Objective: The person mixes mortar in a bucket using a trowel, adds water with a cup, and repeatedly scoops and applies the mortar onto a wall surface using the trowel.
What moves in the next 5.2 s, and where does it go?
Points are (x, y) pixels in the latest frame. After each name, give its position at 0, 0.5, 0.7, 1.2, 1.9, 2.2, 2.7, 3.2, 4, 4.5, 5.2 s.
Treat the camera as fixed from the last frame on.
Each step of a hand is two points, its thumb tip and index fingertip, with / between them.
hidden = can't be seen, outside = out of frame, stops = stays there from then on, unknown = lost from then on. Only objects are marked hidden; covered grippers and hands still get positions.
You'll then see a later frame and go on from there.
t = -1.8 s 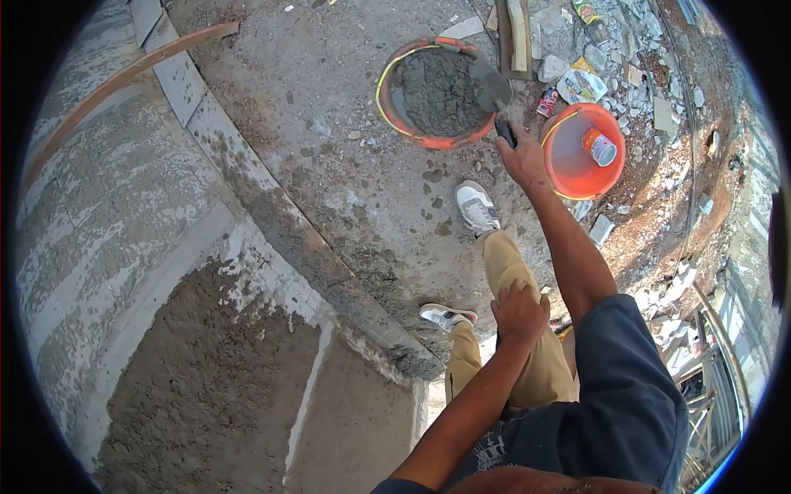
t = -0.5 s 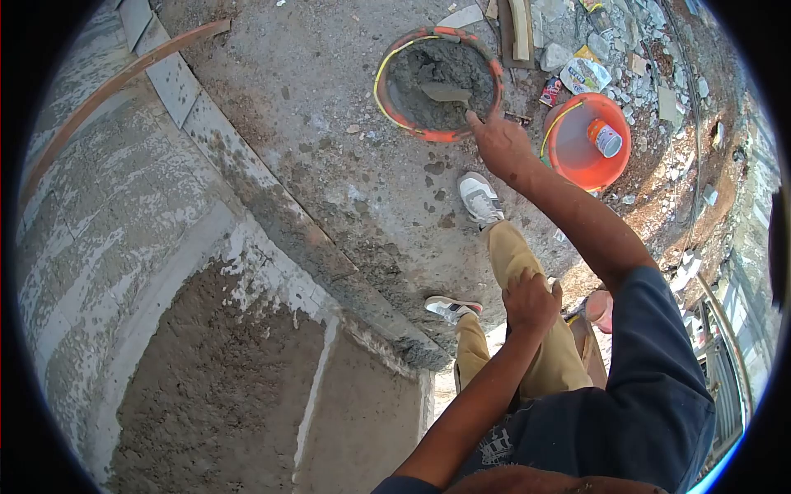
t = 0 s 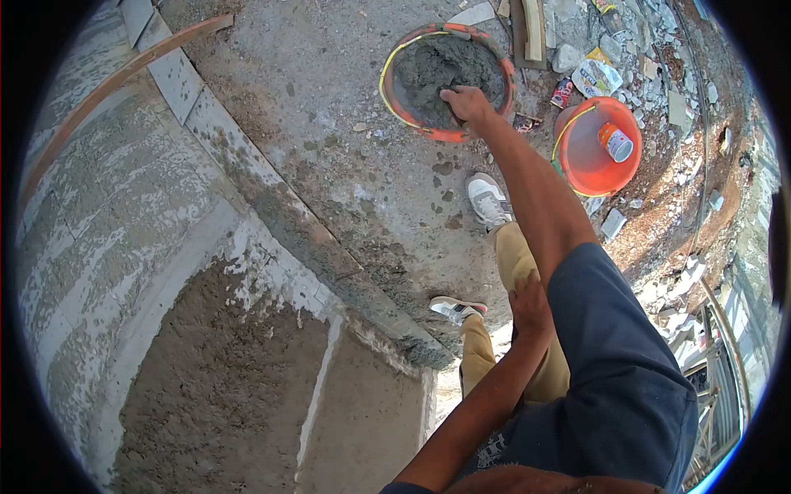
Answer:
metal trowel with black handle: (447, 86) (479, 120) (464, 96) (458, 87) (485, 106) stops
orange and white plastic cup: (615, 142) (615, 142) (615, 142) (615, 142) (615, 142) (615, 142) (613, 143) (528, 116) (582, 146) (584, 135) (586, 145)
left hand: (549, 293)/(543, 281) (545, 293)/(538, 280) (551, 294)/(541, 284) (560, 290)/(543, 287) (554, 299)/(546, 290) (567, 300)/(553, 287) (571, 308)/(557, 296) (570, 303)/(557, 293) stops
right hand: (444, 92)/(445, 100) (503, 132)/(477, 132) (480, 125)/(485, 109) (486, 112)/(476, 96) (497, 130)/(497, 116) (554, 123)/(560, 124) (612, 149)/(619, 152) (534, 118)/(536, 107) (575, 145)/(585, 139) (578, 156)/(586, 139) (568, 143)/(583, 129)

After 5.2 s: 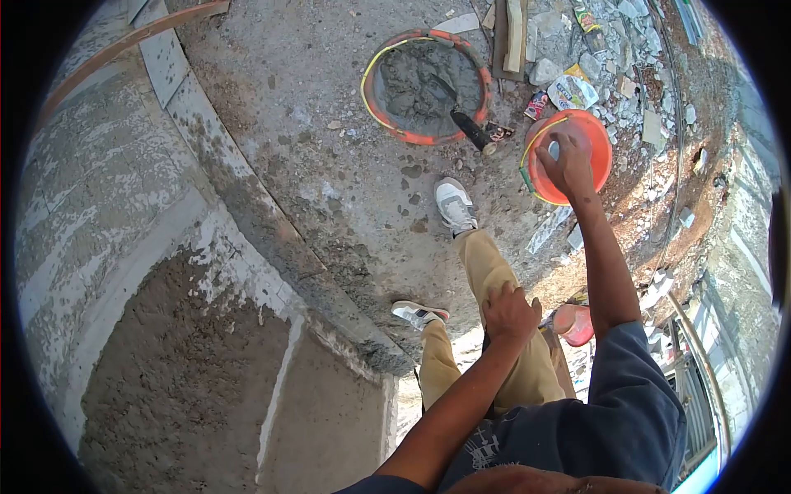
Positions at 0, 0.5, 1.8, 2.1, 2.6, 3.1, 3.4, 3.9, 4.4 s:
metal trowel with black handle: (456, 109) (480, 117) (440, 109) (460, 108) (465, 70) (495, 113) (453, 103) (461, 114) (461, 129)
orange and white plastic cup: (554, 149) (569, 170) stops
right hand: (537, 149)/(553, 136) (498, 156)/(499, 147) (441, 137)/(445, 124) (464, 111)/(461, 118) (486, 100)/(481, 91) (509, 152)/(516, 135) (445, 118)/(455, 114) (460, 137)/(465, 125) (449, 161)/(446, 132)

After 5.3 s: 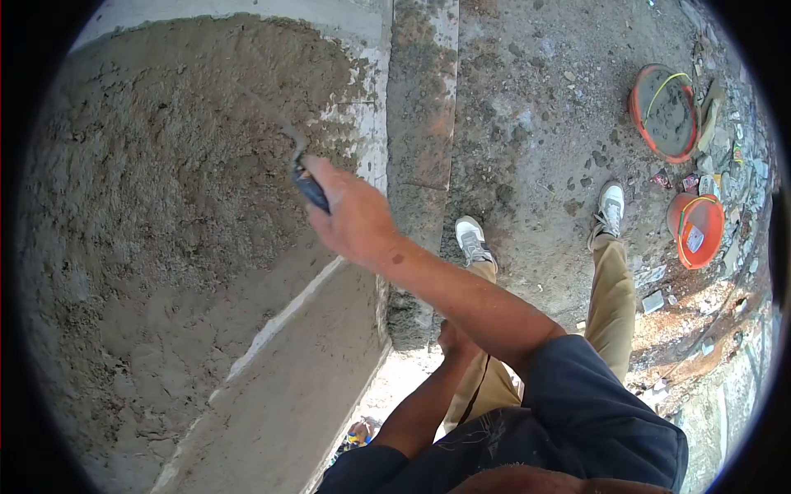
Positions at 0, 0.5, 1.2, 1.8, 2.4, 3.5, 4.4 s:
metal trowel with black handle: (292, 138) (441, 139) (291, 141) (271, 72) (304, 77) (296, 183) (647, 140)
left hand: (485, 329)/(468, 308) (491, 321)/(469, 305) (443, 311)/(430, 299) (442, 309)/(428, 299) (443, 307)/(429, 296) (454, 314)/(433, 303) (496, 317)/(473, 305)
right hand: (316, 205)/(311, 170) (465, 168)/(468, 153) (292, 182)/(298, 169) (271, 101)/(278, 94) (313, 107)/(320, 93) (283, 221)/(291, 211) (645, 179)/(656, 170)

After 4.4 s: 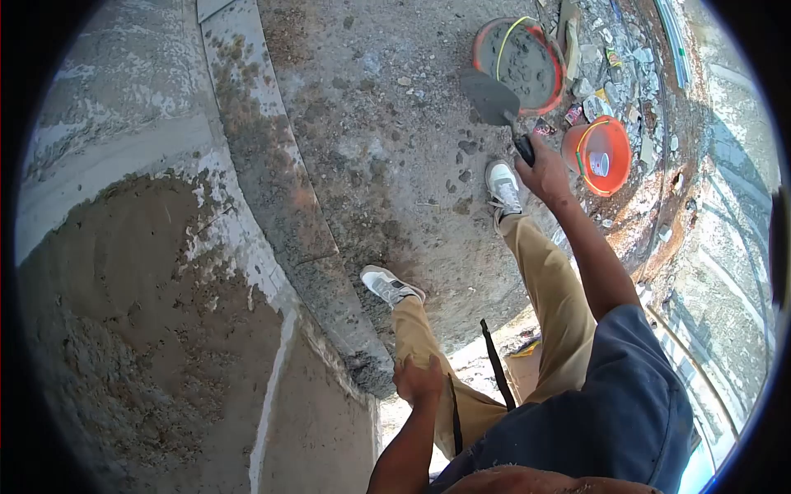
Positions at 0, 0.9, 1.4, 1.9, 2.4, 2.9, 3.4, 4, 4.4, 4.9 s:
metal trowel with black handle: (506, 115) (555, 89) (543, 85) (552, 89) (93, 262) (529, 106) (561, 97) (537, 96) (543, 96) (405, 159)
left hand: (434, 358)/(408, 357) (456, 331)/(430, 334) (461, 326)/(432, 327) (436, 340)/(409, 342) (412, 356)/(385, 350) (435, 349)/(411, 349) (451, 332)/(426, 335) (452, 326)/(426, 330) (448, 331)/(421, 332) (418, 360)/(392, 357)
right hand: (519, 157)/(527, 141) (557, 106)/(561, 98) (545, 104)/(539, 100) (545, 114)/(541, 95) (120, 313)/(112, 287) (533, 143)/(541, 125) (566, 126)/(569, 118) (537, 115)/(531, 114) (543, 116)/(538, 115) (371, 200)/(398, 172)

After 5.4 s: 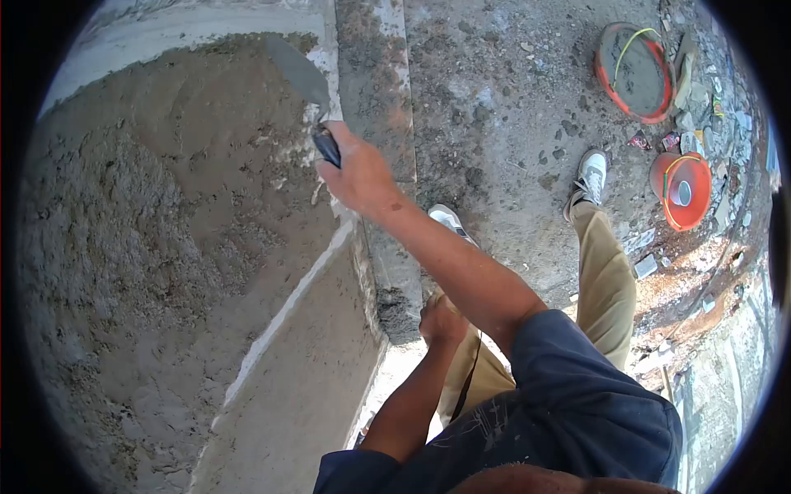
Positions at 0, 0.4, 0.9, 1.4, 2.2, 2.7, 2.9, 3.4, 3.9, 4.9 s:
metal trowel with black handle: (314, 101) (670, 126) (633, 100) (661, 100) (646, 90) (636, 97) (647, 101) (605, 117) (200, 223) (267, 177)
left hand: (467, 307)/(446, 298) (484, 298)/(461, 290) (502, 286)/(478, 282) (511, 283)/(485, 279) (506, 281)/(480, 278) (503, 283)/(477, 278) (507, 284)/(477, 277) (483, 299)/(456, 293) (470, 331)/(449, 310) (444, 318)/(437, 311)
right hand: (322, 163)/(329, 129) (671, 147)/(675, 142) (628, 96)/(627, 102) (662, 109)/(652, 105) (651, 113)/(651, 108) (635, 112)/(634, 114) (641, 120)/(642, 116) (588, 142)/(591, 122) (215, 267)/(218, 231) (267, 207)/(271, 196)

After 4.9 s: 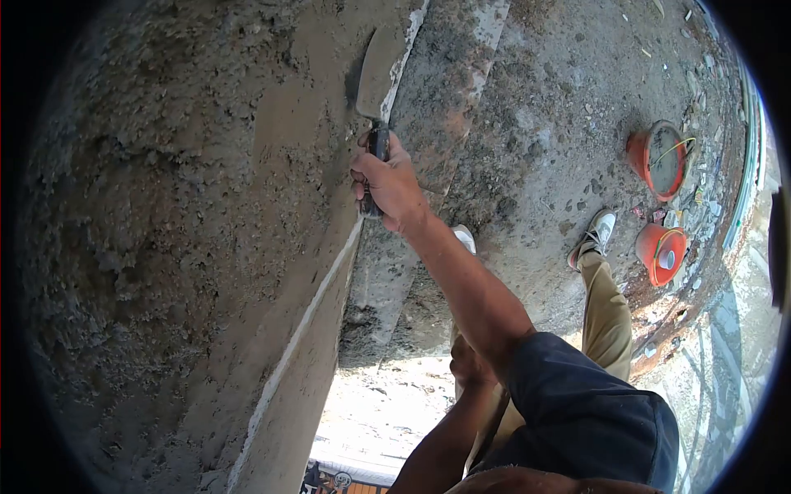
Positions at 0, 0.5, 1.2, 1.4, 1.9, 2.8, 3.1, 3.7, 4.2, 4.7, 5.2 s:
metal trowel with black handle: (376, 111) (399, 81) (368, 146) (331, 212) (659, 244) (665, 252) (655, 264) (699, 183) (675, 173) (663, 171) (667, 169)
left hand: (495, 348)/(478, 340) (493, 343)/(471, 335) (514, 353)/(500, 330) (509, 340)/(482, 326) (526, 330)/(504, 325) (548, 311)/(533, 307) (552, 314)/(535, 311) (543, 325)/(524, 322) (547, 326)/(528, 323) (547, 321)/(528, 319) (555, 317)/(534, 316)
right hand: (353, 157)/(363, 143) (387, 96)/(392, 97) (350, 200)/(357, 180) (349, 267)/(354, 235) (658, 243)/(652, 245) (666, 252)/(668, 248) (654, 271)/(656, 267) (703, 201)/(703, 198) (679, 201)/(681, 192) (663, 175)/(659, 177) (665, 174)/(663, 178)

